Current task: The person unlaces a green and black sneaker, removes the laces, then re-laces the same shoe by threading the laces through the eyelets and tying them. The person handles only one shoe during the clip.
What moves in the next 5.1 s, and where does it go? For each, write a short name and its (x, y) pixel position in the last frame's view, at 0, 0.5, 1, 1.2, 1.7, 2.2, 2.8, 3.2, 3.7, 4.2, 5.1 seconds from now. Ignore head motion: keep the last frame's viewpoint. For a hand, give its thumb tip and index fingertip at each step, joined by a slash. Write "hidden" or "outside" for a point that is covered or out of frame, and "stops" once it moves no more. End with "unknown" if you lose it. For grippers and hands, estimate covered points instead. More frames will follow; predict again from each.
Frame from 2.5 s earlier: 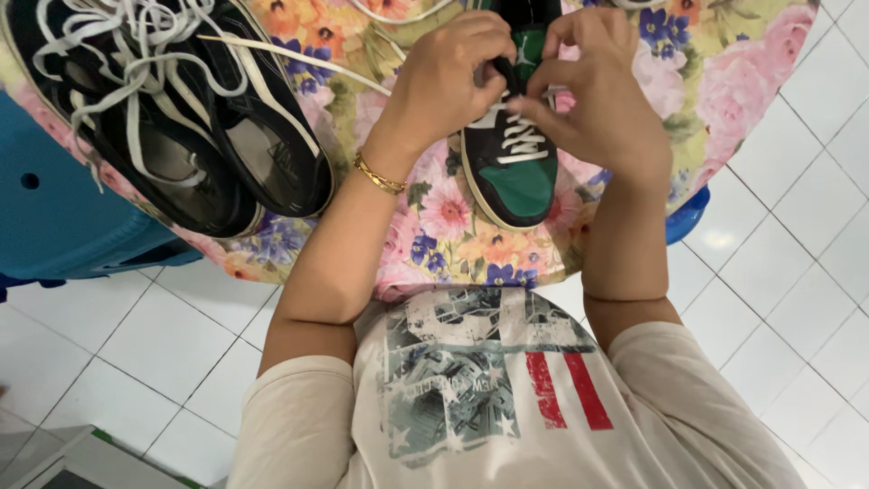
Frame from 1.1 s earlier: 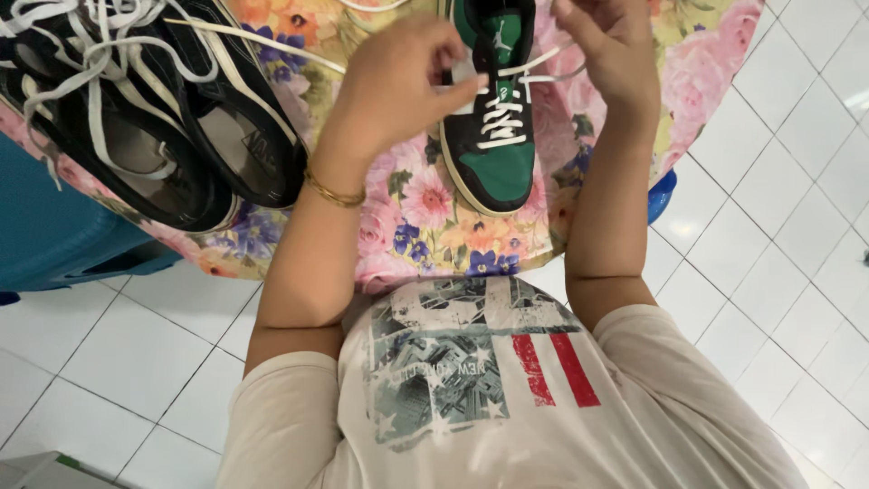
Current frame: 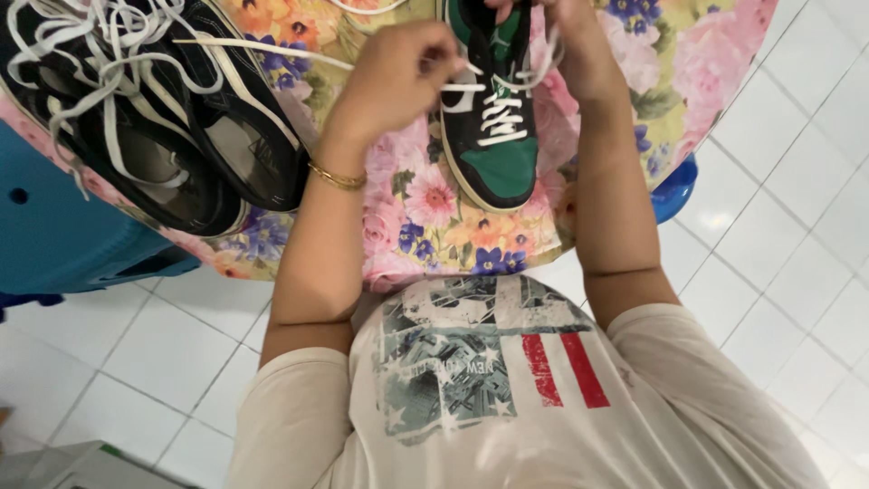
green and black sneaker: (489, 95) (482, 94) (476, 93) (478, 85) (486, 66) (477, 79) (470, 91) (478, 94) (499, 93) (506, 95) (485, 99)
white shoelace of the green sneaker: (501, 103) (479, 88) (488, 89) (485, 81) (473, 83) (474, 94) (477, 91) (481, 97) (482, 113) (504, 109) (486, 119)
left hand: (457, 67)/(441, 59) (358, 2)/outside outside outside outside (470, 58)/(446, 48) (433, 18)/(415, 17) (435, 5)/(416, 1) (462, 107)/(447, 76) (475, 73)/(481, 86) (487, 54)/(486, 31)

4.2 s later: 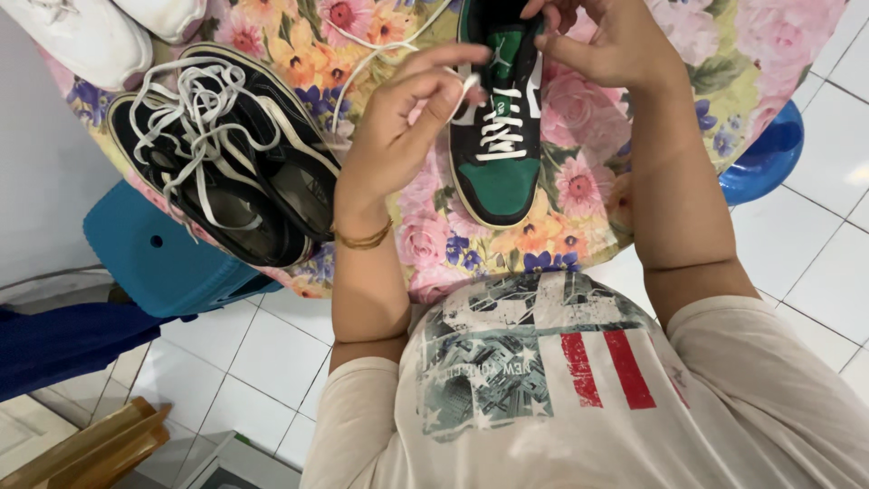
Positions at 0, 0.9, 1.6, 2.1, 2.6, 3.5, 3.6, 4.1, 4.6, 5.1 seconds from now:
green and black sneaker: (496, 106) (494, 106) (504, 105) (498, 106) (490, 101) (485, 95) (487, 96) (491, 94) (486, 87) (456, 102)
white shoelace of the green sneaker: (497, 120) (505, 123) (512, 114) (502, 116) (494, 118) (503, 121) (505, 121) (509, 119) (509, 114) (445, 125)
left hand: (456, 94)/(472, 101) (488, 61)/(481, 41) (497, 56)/(475, 37) (506, 66)/(486, 61) (490, 58)/(472, 71) (492, 59)/(474, 70) (491, 59)/(475, 69) (490, 84)/(484, 60) (491, 71)/(484, 63) (413, 32)/(408, 26)
right hand: (544, 45)/(537, 20) (528, 78)/(523, 68) (522, 67)/(523, 57) unknown

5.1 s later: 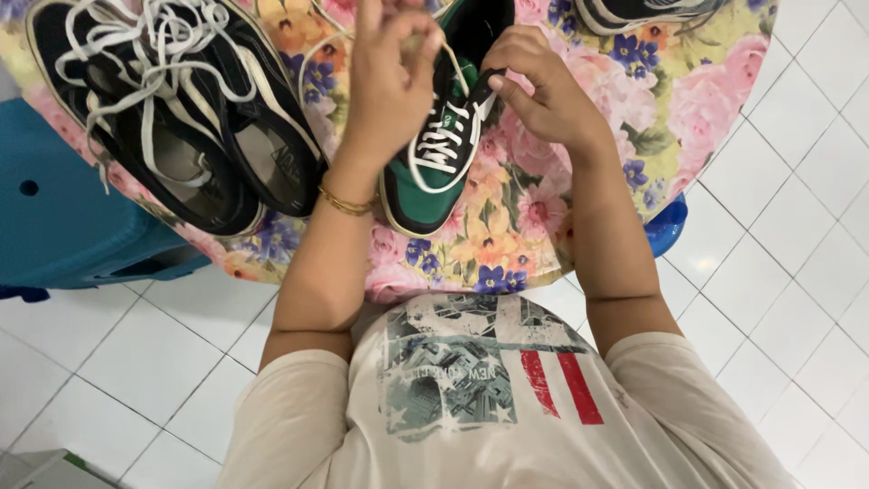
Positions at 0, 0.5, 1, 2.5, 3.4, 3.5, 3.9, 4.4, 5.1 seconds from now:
green and black sneaker: (447, 115) (449, 132) (482, 137) (483, 152) (476, 157) (478, 159) (476, 157) (472, 140) (480, 138)
white shoelace of the green sneaker: (440, 133) (448, 138) (489, 149) (487, 172) (478, 183) (478, 184) (475, 181) (472, 162) (479, 160)
left hand: (436, 37)/(431, 31) (227, 3)/outside (218, 8)/outside (453, 125)/(435, 126) (472, 177)/(462, 166) (471, 186)/(461, 174) (461, 179)/(454, 173) (461, 163)/(455, 140) (468, 155)/(461, 145)
right hand: (491, 86)/(489, 74) (494, 100)/(494, 90) (524, 108)/(519, 94) (508, 174)/(509, 136) (509, 174)/(506, 154) (508, 170)/(503, 153) (507, 162)/(504, 154) (530, 76)/(544, 62) (498, 132)/(501, 124)

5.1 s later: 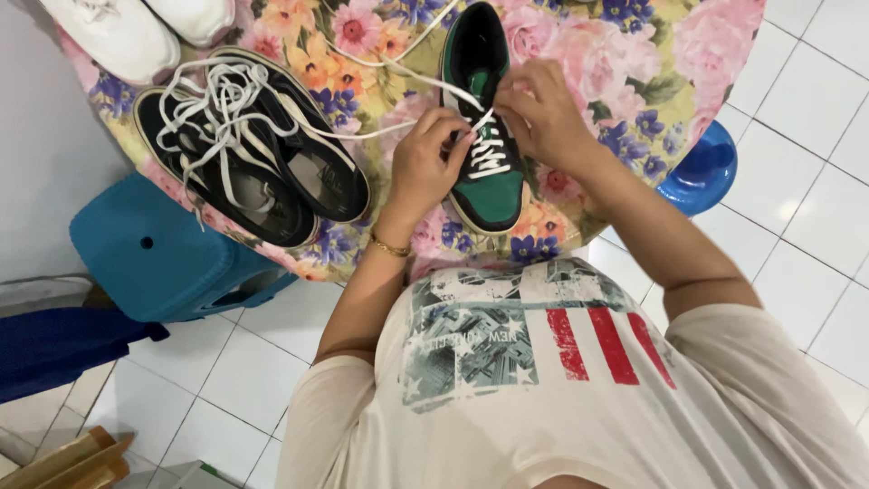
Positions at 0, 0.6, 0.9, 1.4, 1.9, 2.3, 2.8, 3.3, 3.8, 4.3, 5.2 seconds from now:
white shoelace of the green sneaker: (485, 141) (497, 152) (494, 152) (479, 147) (475, 155) (469, 150) (477, 149) (479, 151) (474, 153) (489, 147) (477, 158)
left hand: (472, 138)/(464, 131) (495, 118)/(485, 100) (487, 123)/(482, 116) (468, 112)/(467, 103) (466, 103)/(464, 100) (459, 97)/(456, 97) (454, 132)/(442, 125) (426, 145)/(440, 177) (453, 160)/(461, 125) (439, 180)/(443, 177) (513, 97)/(504, 100)
right hand: (499, 112)/(498, 103) (513, 121)/(525, 138) (511, 133)/(519, 131) (526, 109)/(523, 119) (503, 134)/(499, 81) (497, 136)/(497, 123) (534, 117)/(538, 91) (515, 115)/(502, 94) (510, 113)/(499, 96) (487, 116)/(500, 99) (511, 116)/(501, 103)

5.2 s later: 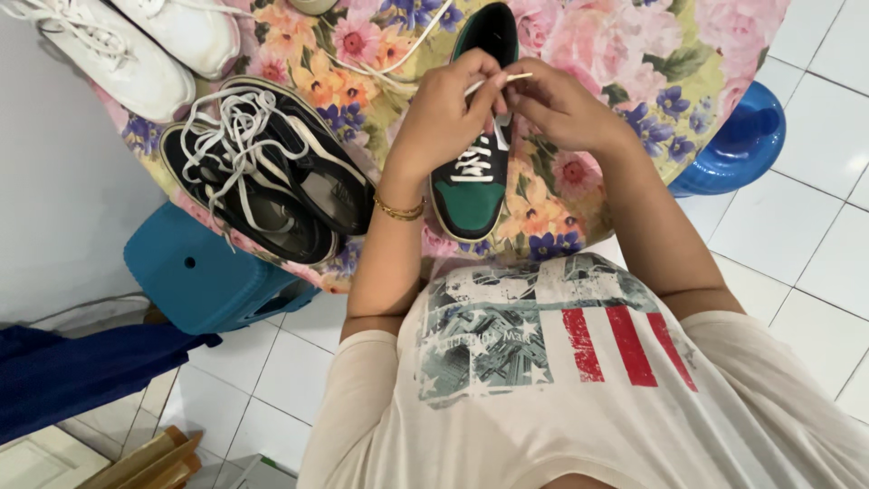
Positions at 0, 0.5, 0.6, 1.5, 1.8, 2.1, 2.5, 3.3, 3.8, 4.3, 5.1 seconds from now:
green and black sneaker: (475, 125) (475, 131) (475, 129) (475, 126) (476, 128) (473, 128) (484, 127) (505, 121) (499, 119) (514, 114) (500, 120)
white shoelace of the green sneaker: (474, 149) (474, 150) (473, 149) (474, 148) (476, 148) (480, 143) (501, 140) (517, 139) (509, 135) (516, 132) (506, 137)
left hand: (505, 83)/(497, 86) (476, 101)/(470, 95) (478, 103)/(471, 101) (489, 101)/(486, 95) (480, 85)/(477, 99) (466, 62)/(470, 100) (475, 67)/(476, 95) (476, 92)/(468, 81) (487, 59)/(465, 91) (510, 87)/(495, 100) (503, 81)/(486, 98)
right hand: (510, 101)/(499, 87) (511, 112)/(500, 98) (512, 112)/(502, 100) (500, 122)/(510, 98) (512, 113)/(517, 105) (575, 90)/(570, 91) (801, 39)/(805, 42) (563, 83)/(562, 55) outside (542, 70)/(537, 63) (516, 105)/(507, 96)

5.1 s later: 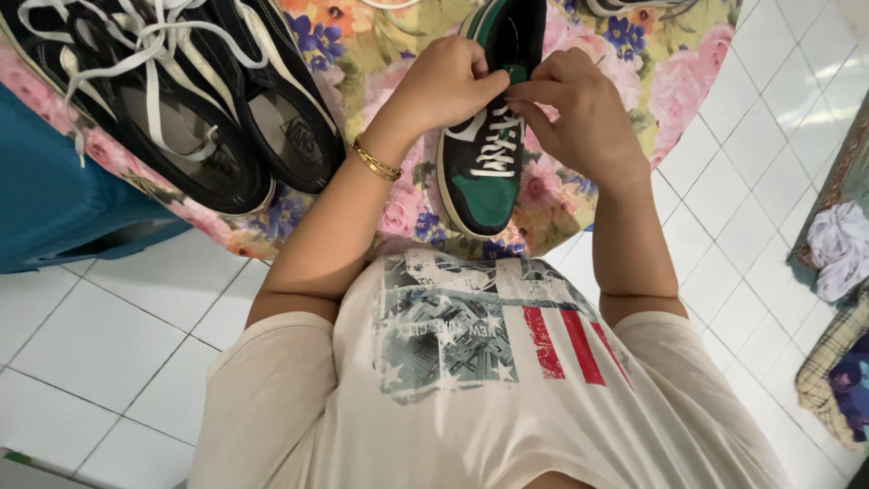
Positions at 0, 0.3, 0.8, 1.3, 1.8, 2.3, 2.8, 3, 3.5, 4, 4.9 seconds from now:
white shoelace of the green sneaker: (498, 136) (501, 136) (501, 129) (497, 132) (505, 128) (509, 133) (526, 127) (526, 126) (519, 125) (484, 128) (484, 128)
left hand: (501, 78)/(472, 87) (505, 78)/(474, 87) (506, 70)/(472, 79) (504, 71)/(473, 83) (504, 73)/(479, 85) (503, 109)/(485, 104) (408, 104)/(412, 106) (239, 69)/(232, 67) outside (465, 120)/(482, 38) (481, 151)/(485, 48)
right hand: (519, 109)/(517, 96) (526, 94)/(522, 92) (524, 86)/(520, 76) (526, 94)/(525, 82) (521, 87)/(523, 76) (521, 97)/(520, 83) (547, 52)/(518, 78) (536, 54)/(510, 82) (545, 107)/(542, 95) (495, 61)/(501, 50) (491, 67)/(499, 57)

